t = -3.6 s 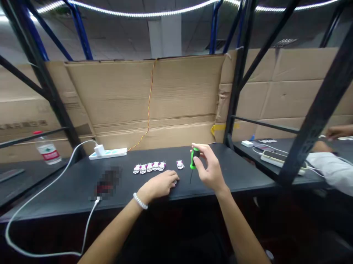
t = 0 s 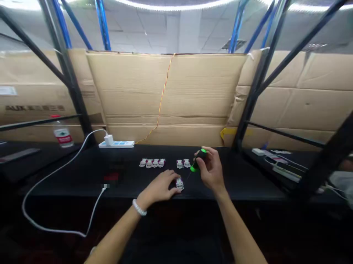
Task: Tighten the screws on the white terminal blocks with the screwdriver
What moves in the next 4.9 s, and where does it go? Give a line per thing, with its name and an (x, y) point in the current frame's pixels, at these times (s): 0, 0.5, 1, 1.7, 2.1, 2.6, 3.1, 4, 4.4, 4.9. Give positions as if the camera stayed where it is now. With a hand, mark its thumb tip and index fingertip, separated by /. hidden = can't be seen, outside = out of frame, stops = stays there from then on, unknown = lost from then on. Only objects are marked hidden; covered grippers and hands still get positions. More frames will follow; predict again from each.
right hand: (198, 159)/(202, 149) (196, 159)/(201, 150) (189, 163)/(195, 153) (198, 160)/(194, 151) (198, 160)/(195, 147) (194, 160)/(195, 152) (198, 159)/(195, 146) (192, 162)/(195, 151) (197, 161)/(196, 150) (192, 162)/(194, 149)

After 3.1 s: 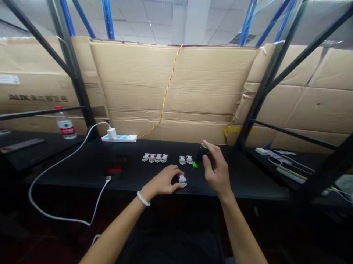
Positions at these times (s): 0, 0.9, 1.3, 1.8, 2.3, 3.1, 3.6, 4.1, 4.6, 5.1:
right hand: (204, 156)/(201, 143) (197, 158)/(200, 148) (202, 157)/(202, 146) (197, 158)/(199, 145) (202, 156)/(201, 142) (204, 156)/(204, 140) (202, 157)/(202, 139) (200, 159)/(201, 141) (199, 159)/(201, 142) (197, 159)/(199, 144)

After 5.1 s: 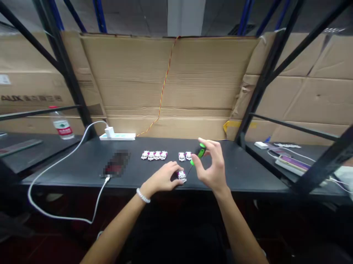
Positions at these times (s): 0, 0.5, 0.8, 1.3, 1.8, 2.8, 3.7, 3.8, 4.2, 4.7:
green and black screwdriver: (196, 157) (196, 157) (198, 158) (198, 158) (198, 157) (206, 154) (210, 153) (210, 153) (210, 153) (199, 154)
left hand: (183, 183)/(184, 173) (183, 183)/(183, 173) (183, 183)/(183, 173) (183, 183)/(184, 173) (183, 183)/(183, 173) (183, 177)/(184, 180) (180, 171)/(180, 176) (183, 174)/(182, 178) (184, 176)/(185, 177) (176, 178)/(182, 170)
right hand: (195, 155)/(197, 140) (193, 154)/(198, 141) (202, 154)/(199, 139) (201, 154)/(199, 139) (198, 154)/(199, 138) (208, 149)/(212, 132) (210, 149)/(214, 133) (210, 149)/(214, 133) (210, 149)/(213, 134) (198, 151)/(205, 136)

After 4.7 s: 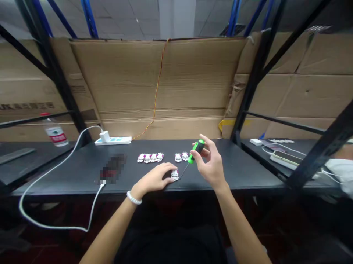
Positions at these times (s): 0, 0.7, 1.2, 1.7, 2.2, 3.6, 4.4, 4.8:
green and black screwdriver: (193, 155) (187, 156) (184, 158) (181, 158) (179, 157) stops
right hand: (191, 152)/(198, 136) (183, 155)/(190, 141) (185, 155)/(184, 142) (179, 154)/(181, 142) (176, 151)/(177, 143) (179, 150)/(177, 138) stops

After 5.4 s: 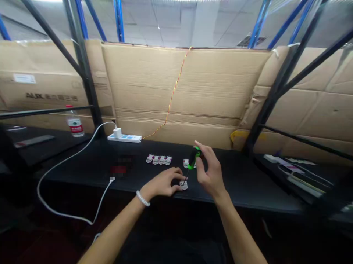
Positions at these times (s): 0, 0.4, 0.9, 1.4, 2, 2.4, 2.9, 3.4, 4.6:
green and black screwdriver: (192, 161) (192, 162) (193, 163) (191, 163) (191, 162) (192, 162) (192, 161) (195, 162) (202, 162)
right hand: (198, 157)/(192, 143) (198, 157)/(192, 143) (193, 157)/(194, 146) (189, 158)/(192, 146) (196, 157)/(193, 144) (196, 157)/(194, 143) (191, 157)/(194, 145) (199, 157)/(198, 141) (206, 158)/(207, 145)

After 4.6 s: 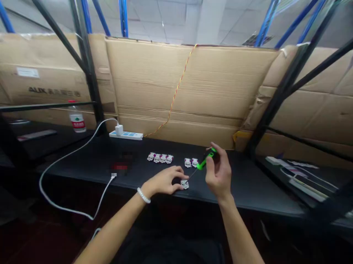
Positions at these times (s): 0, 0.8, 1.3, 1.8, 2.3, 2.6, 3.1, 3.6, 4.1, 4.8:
green and black screwdriver: (204, 161) (208, 162) (207, 162) (209, 162) (215, 161) (217, 162) (218, 161) (218, 162) (219, 161) (212, 168)
white terminal block: (185, 184) (181, 180) hidden hidden hidden (179, 180) (181, 170) (183, 161) stops
white terminal block: (169, 159) (169, 159) (169, 159) (169, 159) (169, 159) (169, 159) (170, 160) (170, 161) (171, 162) (182, 187)
left hand: (184, 189)/(189, 181) (182, 187)/(185, 179) (185, 190)/(190, 187) (185, 190)/(188, 189) (185, 189)/(187, 192) (183, 187)/(184, 186) (182, 171)/(183, 170) (183, 168)/(185, 163) (168, 167)/(174, 161) (184, 198)/(187, 183)
right hand: (208, 158)/(210, 145) (213, 157)/(217, 148) (210, 156)/(215, 151) (212, 156)/(217, 150) (220, 155)/(224, 150) (221, 155)/(225, 150) (222, 155)/(226, 149) (224, 155)/(227, 149) (224, 155)/(228, 148) (213, 163)/(219, 153)

